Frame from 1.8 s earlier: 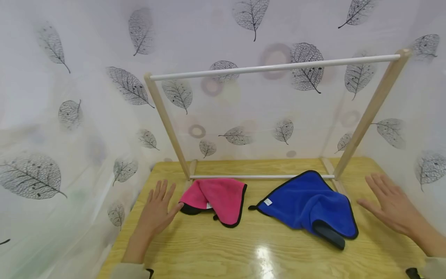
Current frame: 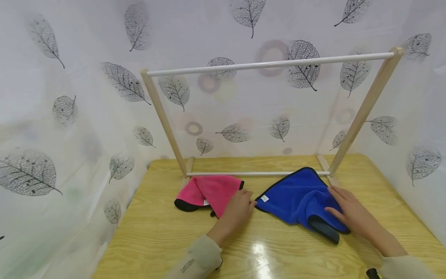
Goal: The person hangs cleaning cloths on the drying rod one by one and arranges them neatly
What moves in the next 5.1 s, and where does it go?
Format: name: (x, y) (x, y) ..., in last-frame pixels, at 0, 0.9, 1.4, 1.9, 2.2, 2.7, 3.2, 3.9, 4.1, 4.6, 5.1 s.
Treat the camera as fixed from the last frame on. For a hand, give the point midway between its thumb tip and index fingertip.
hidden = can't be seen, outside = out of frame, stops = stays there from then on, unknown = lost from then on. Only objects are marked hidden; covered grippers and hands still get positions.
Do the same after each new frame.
blue cleaning cloth: (305, 201) (303, 202) (305, 210) (310, 219) (311, 221) (311, 222) (311, 222) (313, 221) (313, 220) (313, 213) (311, 202)
left hand: (254, 198) (259, 203) (260, 205) (259, 201) (259, 201) (259, 201) (259, 202) (263, 197) (262, 192) (260, 184) (259, 173)
right hand: (327, 199) (319, 207) (319, 218) (321, 215) (324, 212) (328, 194) (329, 195) (338, 189) (339, 188) (343, 181) (350, 173)

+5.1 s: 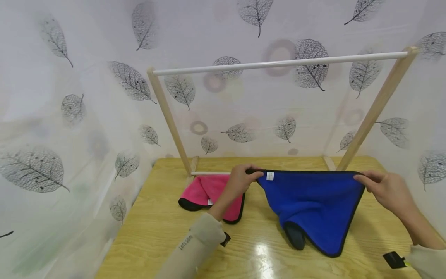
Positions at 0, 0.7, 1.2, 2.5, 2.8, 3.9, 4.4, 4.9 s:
blue cleaning cloth: (316, 205) (310, 195) (312, 183) (314, 165) (317, 165) (321, 155) (322, 147) (324, 141)
left hand: (264, 173) (262, 158) (264, 150) (263, 133) (265, 131) (267, 118) (268, 110) (268, 101)
right hand: (358, 176) (368, 162) (377, 154) (381, 132) (383, 129) (392, 114) (392, 107) (395, 97)

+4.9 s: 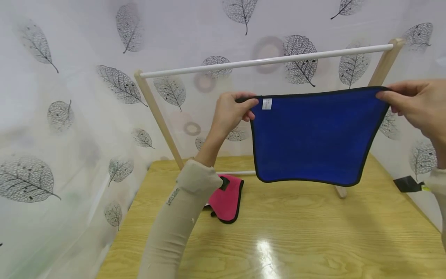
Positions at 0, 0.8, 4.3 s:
blue cleaning cloth: (314, 137) (318, 128) hidden
right hand: (382, 90) (389, 76) unknown

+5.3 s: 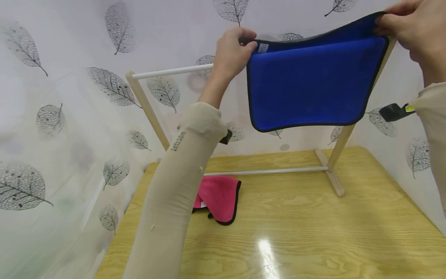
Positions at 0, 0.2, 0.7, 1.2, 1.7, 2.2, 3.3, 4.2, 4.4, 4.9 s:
left hand: (255, 38) (259, 42) (261, 48) (265, 57) (263, 56) (261, 59) (261, 56) (261, 61) (262, 59) (259, 58)
right hand: (380, 15) (379, 14) (364, 37) (363, 41) (366, 43) (370, 40) (374, 40) (379, 38) stops

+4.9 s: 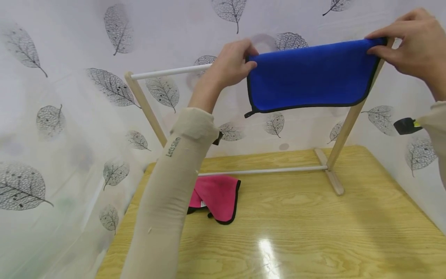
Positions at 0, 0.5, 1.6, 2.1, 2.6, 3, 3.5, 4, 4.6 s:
left hand: (257, 58) (257, 60) (258, 56) (241, 58) (205, 118) (194, 137) (182, 159) (177, 176) (178, 185)
right hand: (378, 39) (377, 37) (376, 37) (365, 57) (322, 114) (309, 132) (293, 153) (270, 176) (245, 191)

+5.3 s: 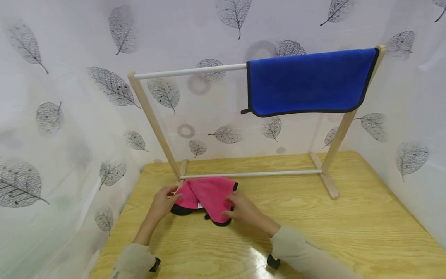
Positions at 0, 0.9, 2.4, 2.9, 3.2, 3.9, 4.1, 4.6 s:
pink cleaning cloth: (208, 198) (212, 200) (222, 209) (222, 214) (224, 224) (224, 224) (225, 229) (223, 234)
left hand: (179, 192) (178, 195) (198, 193) (192, 204) (194, 213) (196, 206) (193, 214) (204, 206)
right hand: (223, 210) (241, 213) (251, 200) (251, 199) (254, 212) (252, 210) (251, 211) (242, 205)

